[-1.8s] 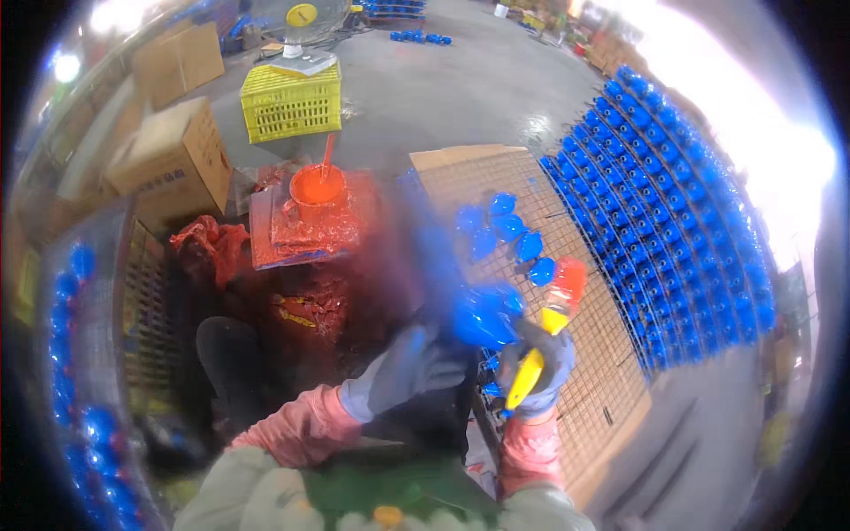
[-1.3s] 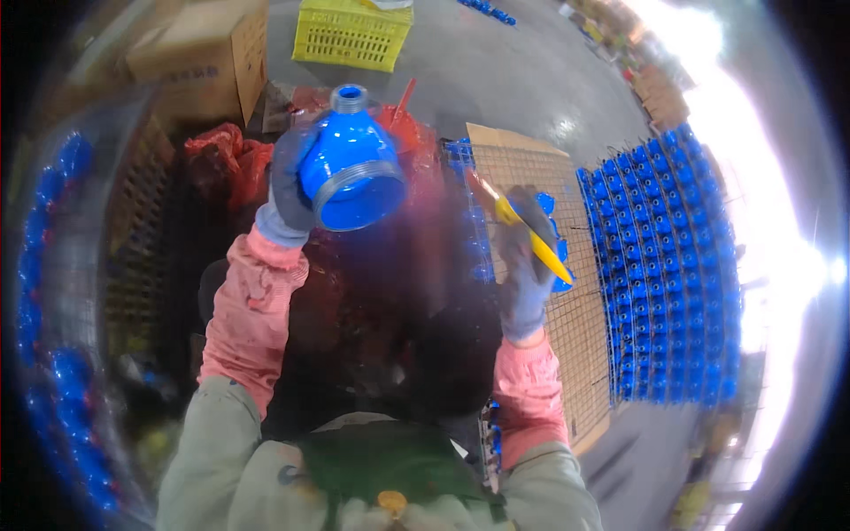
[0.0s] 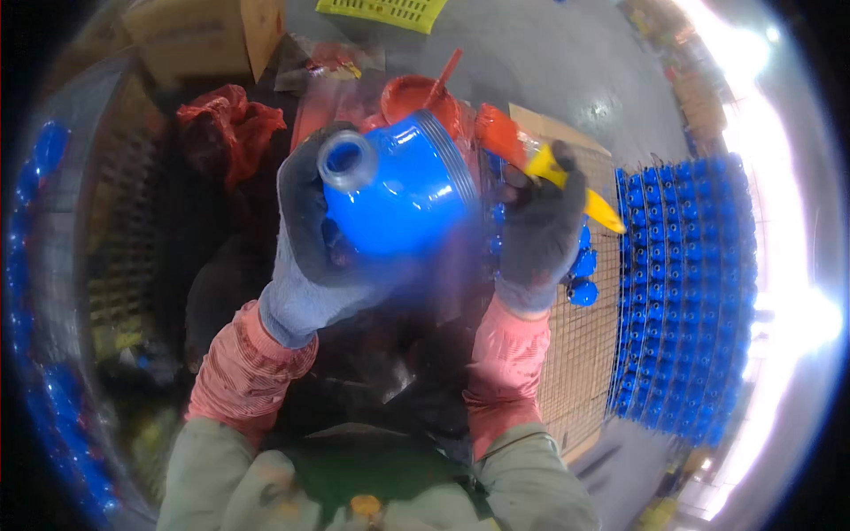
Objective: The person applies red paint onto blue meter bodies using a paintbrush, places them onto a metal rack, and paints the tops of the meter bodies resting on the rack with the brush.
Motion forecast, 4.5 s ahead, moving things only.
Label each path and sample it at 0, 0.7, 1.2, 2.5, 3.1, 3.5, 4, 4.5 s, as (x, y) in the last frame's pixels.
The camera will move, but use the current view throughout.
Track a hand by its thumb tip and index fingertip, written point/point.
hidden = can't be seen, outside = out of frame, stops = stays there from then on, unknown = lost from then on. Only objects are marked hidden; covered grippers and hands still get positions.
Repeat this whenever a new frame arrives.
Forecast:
yellow-handled paintbrush: (547, 167) (579, 270) (569, 267) (529, 205) (540, 228) (525, 199) (520, 187) (519, 195)
blue meter body: (398, 186) (431, 222) (411, 214) (435, 355) (402, 213) (399, 199) (404, 200) (411, 225)
left hand: (403, 259)/(333, 132) (414, 280)/(396, 175) (351, 223)/(372, 180) (388, 267)/(480, 334) (349, 186)/(445, 219) (351, 189)/(445, 212) (423, 224)/(385, 161) (414, 213)/(405, 182)
right hand: (593, 190)/(562, 152) (603, 296)/(588, 248) (604, 287)/(582, 251) (557, 201)/(549, 182) (552, 226)/(552, 210) (550, 196)/(529, 181) (546, 186)/(522, 165) (530, 188)/(521, 174)

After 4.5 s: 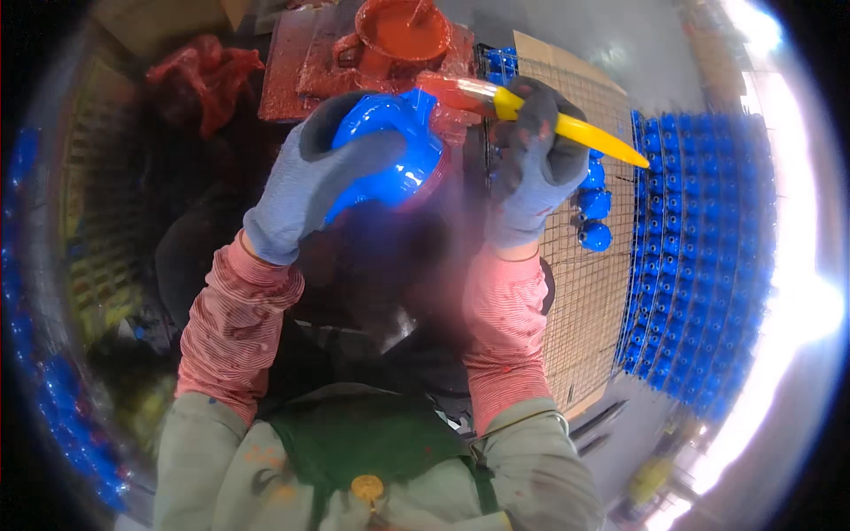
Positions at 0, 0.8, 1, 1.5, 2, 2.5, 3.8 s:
yellow-handled paintbrush: (521, 112) (540, 103) (505, 102) (531, 119) hidden hidden (470, 365)
blue meter body: (388, 151) (401, 157) (399, 144) (402, 172) (389, 169) (412, 144) (321, 349)
left hand: (387, 134)/(381, 103) (372, 114)/(387, 101) (407, 177)/(378, 114) (400, 151)/(399, 123) (390, 154)/(457, 158) (322, 141)/(413, 87) (344, 330)/(282, 310)
right hand: (534, 101)/(523, 88) (572, 103)/(533, 75) (518, 93)/(502, 79) (529, 101)/(533, 91) (474, 92)/(427, 81) (470, 113)/(433, 99) (490, 371)/(492, 352)

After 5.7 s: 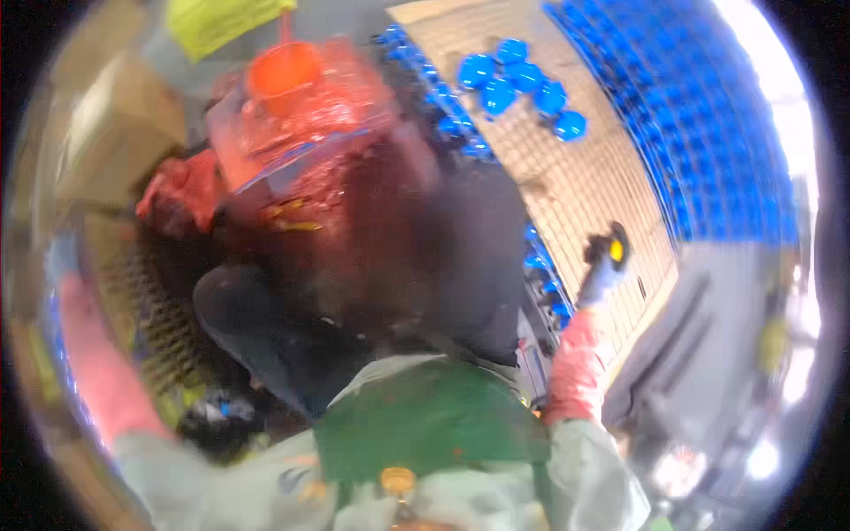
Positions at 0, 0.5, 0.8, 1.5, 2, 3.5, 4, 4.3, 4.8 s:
yellow-handled paintbrush: (616, 250) (571, 160) (563, 152) (607, 203) (538, 138) (400, 54) (372, 87) (364, 93) (355, 91)
blue meter body: (568, 126) (568, 126) (571, 129) (596, 258) (234, 159) (171, 148) (215, 122) (207, 127) (258, 156)
left hand: (82, 218)/(68, 217) (266, 336)/(254, 314) (265, 331)/(253, 309) (416, 267)/(427, 248) (154, 142)/(250, 68) (308, 200)/(209, 142) (313, 195)/(247, 139) (317, 196)/(225, 134) (206, 190)/(268, 149)
right hand: (606, 239)/(616, 225) (551, 143)/(569, 148) (555, 141)/(567, 152) (576, 219)/(591, 202) (536, 185)/(520, 97) (459, 30)/(398, 22) (384, 65)/(386, 66) (380, 80)/(371, 70) (381, 71)/(366, 76)

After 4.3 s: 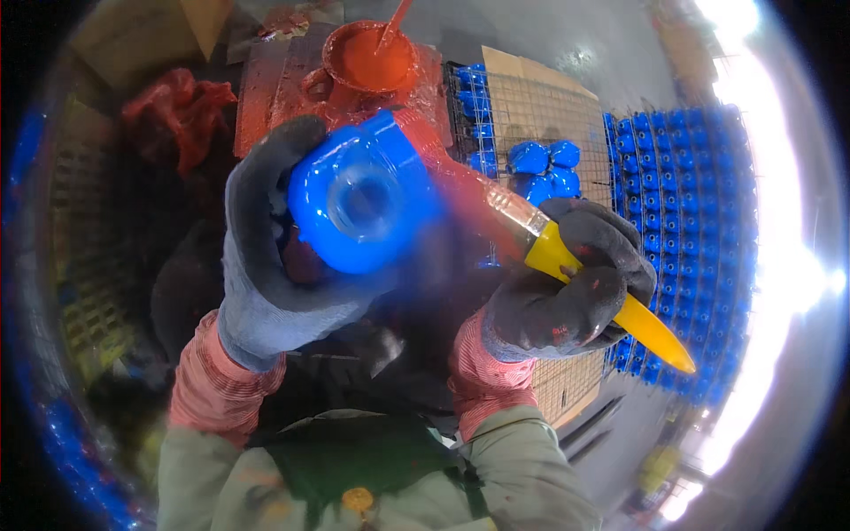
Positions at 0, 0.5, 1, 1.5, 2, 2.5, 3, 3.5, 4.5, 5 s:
yellow-handled paintbrush: (551, 255) (534, 232) (495, 157) (481, 165) (513, 142) (500, 154) (425, 125) (482, 127) (496, 150) (501, 160)
blue meter body: (365, 192) (343, 195) (329, 220) (390, 339) (361, 168) (364, 191) (335, 177) (360, 178) (378, 257) (362, 191)
left hand: (381, 278)/(304, 128) (223, 169)/(318, 148) (241, 170)/(381, 177) (362, 259)/(445, 278) (379, 208)/(328, 130) (376, 212)/(345, 137) (279, 158)/(365, 146) (375, 200)/(347, 143) (362, 244)/(393, 223) (301, 162)/(386, 135)
right hand: (596, 282)/(564, 222) (593, 260)/(545, 213) (537, 154)/(512, 130) (515, 152)/(488, 129) (547, 140)/(516, 113) (518, 147)/(504, 123) (461, 125)/(418, 111) (523, 125)/(484, 103) (458, 136)/(413, 132) (512, 155)/(462, 137)

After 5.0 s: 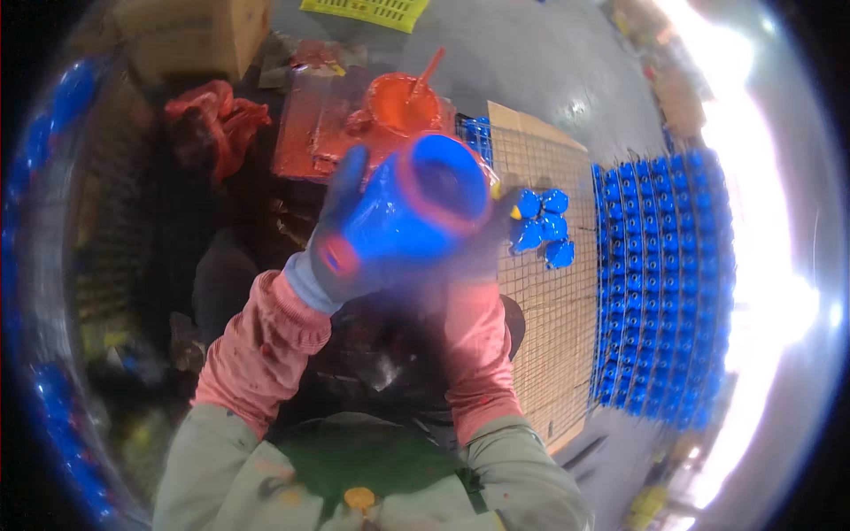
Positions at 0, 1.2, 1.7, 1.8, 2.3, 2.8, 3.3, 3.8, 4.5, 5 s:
yellow-handled paintbrush: (505, 199) (499, 343) (445, 318) (435, 307) (457, 345) (448, 383) (454, 379) (436, 378) (452, 355) (566, 375)
blue meter body: (414, 206) (376, 314) (355, 280) (348, 273) (364, 340) (378, 372) (377, 374) (373, 373) (261, 434) (41, 337)
left hand: (373, 178)/(427, 170) (367, 313)/(354, 272) (363, 301)/(328, 233) (359, 291)/(322, 225) (346, 326)/(316, 275) (357, 349)/(327, 305) (355, 353)/(322, 306) (327, 335)/(333, 301) (164, 364)/(214, 300) unknown
right hand: (514, 195)/(474, 179) (508, 357)/(507, 319) (450, 318)/(447, 301) (439, 310)/(437, 296) (459, 349)/(460, 332) (446, 376)/(443, 370) (438, 378)/(449, 373) (434, 374)/(433, 370) (456, 366)/(450, 342) (558, 377)/(559, 358)

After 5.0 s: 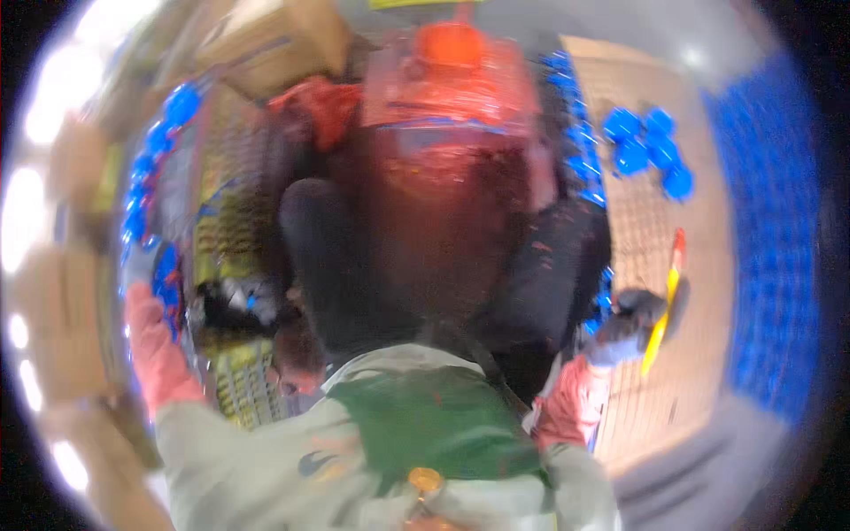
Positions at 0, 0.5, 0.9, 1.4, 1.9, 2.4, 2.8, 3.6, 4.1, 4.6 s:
yellow-handled paintbrush: (667, 300) (630, 224) (627, 200) (643, 311) (640, 290) (531, 87) (496, 50) (531, 32) (512, 58) (501, 59)
blue meter body: (630, 157) (630, 157) (629, 160) (623, 283) (553, 203) (329, 80) (266, 69) (358, 57) (399, 56) (386, 56)
left hand: (162, 238)/(142, 233) (331, 258)/(301, 216) (330, 257)/(294, 215) (340, 252)/(311, 209) (477, 168)/(556, 181) (296, 82)/(329, 54) (235, 103)/(260, 64) (414, 126)/(349, 58) (435, 144)/(402, 73) (413, 129)/(384, 78)
right hand: (653, 298)/(659, 279) (605, 205)/(626, 211) (612, 181)/(626, 187) (628, 296)/(639, 295) (566, 306)/(578, 286) (531, 89)/(533, 69) (493, 49)/(493, 43) (565, 25)/(535, 17) (527, 52)/(520, 42) (513, 51)/(508, 52)

